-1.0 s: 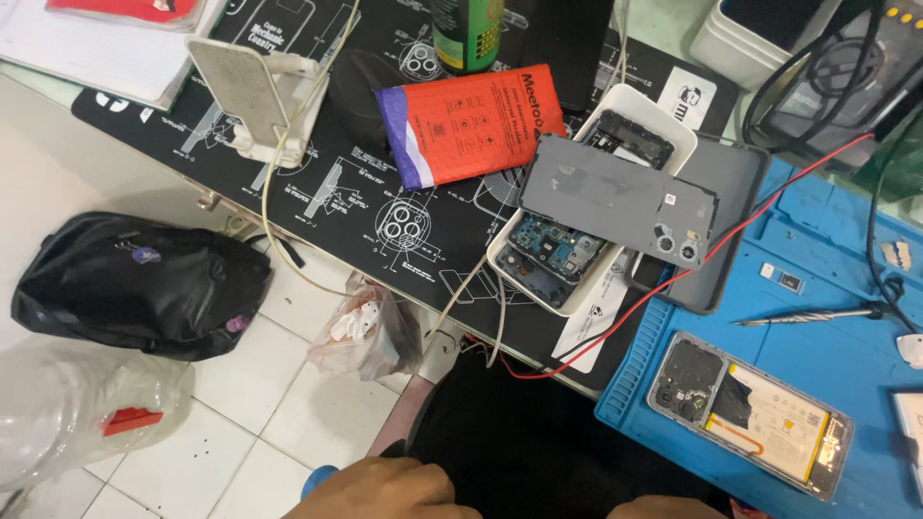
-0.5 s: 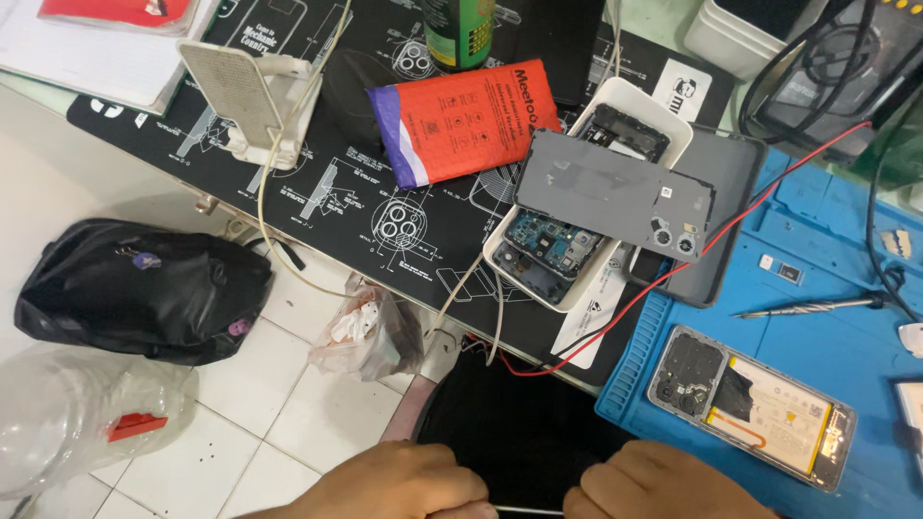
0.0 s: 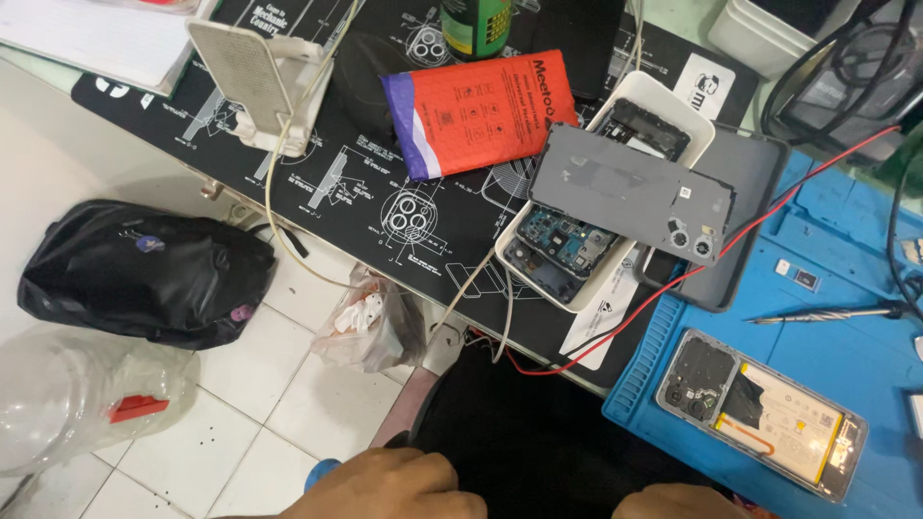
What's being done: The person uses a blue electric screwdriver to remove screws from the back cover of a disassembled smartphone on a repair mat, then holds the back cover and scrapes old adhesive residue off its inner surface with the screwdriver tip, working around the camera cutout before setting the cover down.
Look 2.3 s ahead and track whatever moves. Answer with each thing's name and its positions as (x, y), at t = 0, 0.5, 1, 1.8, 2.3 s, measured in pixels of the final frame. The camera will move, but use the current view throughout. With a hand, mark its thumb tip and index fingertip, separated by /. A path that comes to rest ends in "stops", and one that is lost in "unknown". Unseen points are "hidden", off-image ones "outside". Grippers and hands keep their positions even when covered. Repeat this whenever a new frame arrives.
blue electric screwdriver: (323, 474) (319, 493) (313, 476) (478, 470) (668, 472)
left hand: outside/(454, 510) (324, 421)/(348, 430) (292, 411)/(320, 412) (463, 449)/(469, 414) (595, 208)/(651, 102)
right hand: (633, 517)/outside (589, 472)/(605, 474) (359, 329)/(352, 297) (486, 499)/(459, 425) (698, 494)/(631, 421)

